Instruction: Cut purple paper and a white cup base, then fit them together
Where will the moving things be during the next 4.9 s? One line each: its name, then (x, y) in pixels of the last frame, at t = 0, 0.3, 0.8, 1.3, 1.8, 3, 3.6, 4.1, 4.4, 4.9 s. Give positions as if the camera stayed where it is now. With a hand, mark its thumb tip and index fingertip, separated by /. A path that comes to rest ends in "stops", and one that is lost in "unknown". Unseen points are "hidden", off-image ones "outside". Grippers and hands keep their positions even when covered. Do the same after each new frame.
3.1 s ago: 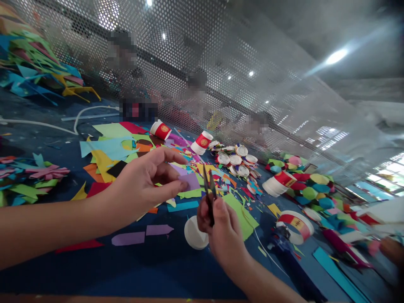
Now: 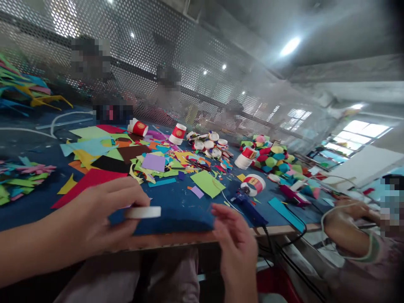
dark thread snips: (198, 164) (198, 164) (198, 164) (198, 164) (198, 164) (191, 152) (144, 184) (147, 188) stops
white paper cup base: (143, 212) (134, 157) (145, 150) (134, 156) (123, 162) (117, 161) (119, 162) (122, 171) (123, 173) (122, 175)
left hand: (132, 198)/(139, 207) (133, 155)/(133, 146) (153, 157)/(149, 157) unknown
right hand: (216, 216)/(217, 206) (243, 195)/(243, 193) (180, 176)/(179, 172) (191, 161)/(189, 162) (200, 167)/(201, 165) (191, 142)/(188, 155) (137, 181)/(141, 193) (136, 186)/(148, 191) (134, 187)/(148, 193) (135, 189)/(150, 195)

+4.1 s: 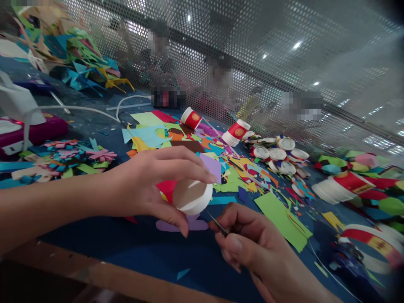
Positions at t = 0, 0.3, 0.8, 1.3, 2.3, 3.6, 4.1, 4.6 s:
dark thread snips: (223, 231) (219, 227) (217, 228) (224, 229) (211, 226) (224, 216) (214, 206) (212, 209)
white paper cup base: (193, 195) (192, 198) (192, 200) (192, 191) (190, 194) (191, 183) (193, 195) (193, 200)
left hand: (193, 236)/(212, 183) (190, 232)/(214, 187) (194, 243)/(213, 191) (195, 235)/(209, 175) (195, 241)/(205, 178) (196, 232)/(201, 166) (189, 251)/(209, 177) (188, 257)/(206, 184)
right hand: (218, 238)/(221, 233) (212, 233)/(219, 235) (213, 238)/(223, 240) (227, 241)/(224, 240) (204, 239)/(218, 240) (218, 223)/(223, 225) (210, 212)/(221, 224) (206, 212)/(221, 228)

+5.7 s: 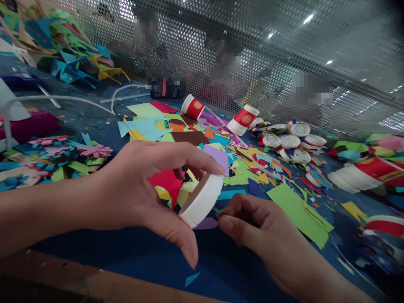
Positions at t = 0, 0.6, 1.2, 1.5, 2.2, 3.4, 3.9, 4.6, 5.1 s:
dark thread snips: (218, 213) (217, 213) (219, 215) (220, 217) (219, 212) (284, 208) (271, 190) (274, 193) (271, 193)
white paper cup base: (201, 200) (202, 201) (203, 203) (203, 205) (199, 194) (218, 218) (225, 196) (227, 202) (228, 199)
left hand: (205, 269)/(214, 174) (207, 271)/(216, 176) (208, 272)/(215, 177) (207, 277)/(214, 183) (200, 270)/(215, 167) (195, 284)/(241, 183) (218, 213)/(221, 174) (212, 197)/(224, 182) (212, 195)/(215, 169)
right hand: (210, 217)/(229, 229) (208, 216)/(227, 228) (208, 219)/(228, 228) (210, 217)/(227, 228) (219, 225)/(235, 233) (247, 210)/(233, 219) (225, 195)/(238, 202) (234, 198)/(242, 214) (234, 195)/(239, 207)

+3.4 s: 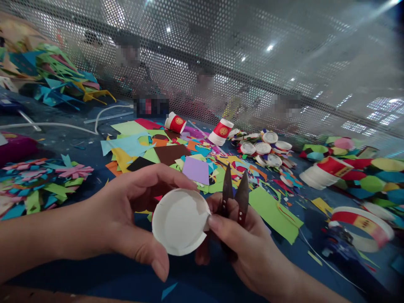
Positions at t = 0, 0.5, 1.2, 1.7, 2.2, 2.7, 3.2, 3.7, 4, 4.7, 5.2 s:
dark thread snips: (234, 206) (231, 193) (231, 195) (230, 195) (226, 195) (221, 195) (232, 198) (246, 205) (245, 208) (234, 192) (212, 212)
white paper cup base: (181, 221) (194, 203) (194, 208) (196, 205) (195, 209) (193, 216) (194, 205) (193, 204) (193, 214) (177, 186) (182, 201)
left hand: (162, 286)/(193, 189) (184, 217)/(189, 183) (180, 204)/(190, 190) (182, 202)/(185, 179) (181, 206)/(187, 182) (178, 217)/(189, 182) (181, 202)/(171, 195) (186, 196)/(167, 193) (181, 202)/(180, 184) (179, 186)/(167, 192) (181, 200)/(172, 201)
right hand: (203, 211)/(200, 222) (194, 202)/(209, 207) (198, 203)/(211, 218) (199, 201)/(209, 212) (200, 201)/(207, 211) (195, 205)/(201, 214) (198, 204)/(210, 210) (209, 204)/(213, 213) (204, 215)/(210, 221) (225, 191)/(214, 195) (208, 214)/(198, 232)

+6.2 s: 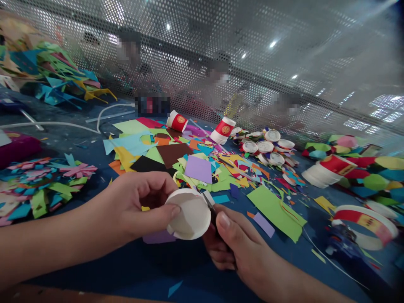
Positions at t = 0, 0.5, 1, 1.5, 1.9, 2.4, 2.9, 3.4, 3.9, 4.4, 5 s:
dark thread snips: (215, 218) (212, 218) (212, 215) (208, 216) (206, 214) (205, 214) (205, 210) (228, 205) (222, 204) (211, 204) (217, 204)
white paper cup base: (187, 214) (185, 214) (187, 214) (183, 218) (182, 218) (183, 219) (182, 216) (182, 200) (187, 214) (177, 175) (184, 190)
left hand: (185, 207)/(176, 212) (183, 212)/(173, 213) (183, 214)/(172, 214) (181, 216)/(168, 217) (179, 209)/(166, 217) (179, 215)/(168, 219) (180, 210)/(166, 215) (183, 196)/(181, 195) (183, 211)/(188, 210) (175, 172)/(175, 171) (196, 203)/(194, 188)
right hand: (212, 206)/(213, 237) (210, 207)/(214, 241) (209, 205)/(212, 238) (205, 209)/(209, 242) (203, 208)/(210, 240) (201, 207)/(210, 239) (204, 203)/(210, 240) (225, 191)/(213, 213) (194, 209)/(203, 215) (210, 194)/(204, 219) (220, 208)/(202, 218)

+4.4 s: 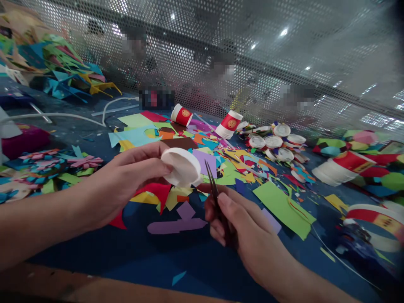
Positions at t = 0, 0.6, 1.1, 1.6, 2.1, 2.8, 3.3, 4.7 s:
dark thread snips: (216, 198) (223, 198) (218, 199) (216, 196) (217, 197) (214, 197) (213, 198) (220, 181)
white paper cup base: (181, 167) (188, 182) (188, 189) (189, 195) (190, 195) (187, 195) (185, 194) (183, 181)
left hand: (179, 164)/(179, 163) (201, 195)/(199, 180) (205, 221)/(199, 195) (202, 226)/(199, 203) (203, 231)/(198, 205) (196, 228)/(193, 210) (188, 221)/(189, 208) (192, 197)/(192, 159)
right hand: (216, 188)/(208, 213) (226, 202)/(206, 212) (217, 196)/(206, 221) (217, 195)/(212, 227) (219, 194)/(209, 225) (214, 195)/(211, 227) (215, 193)/(211, 227) (225, 185)/(224, 164)

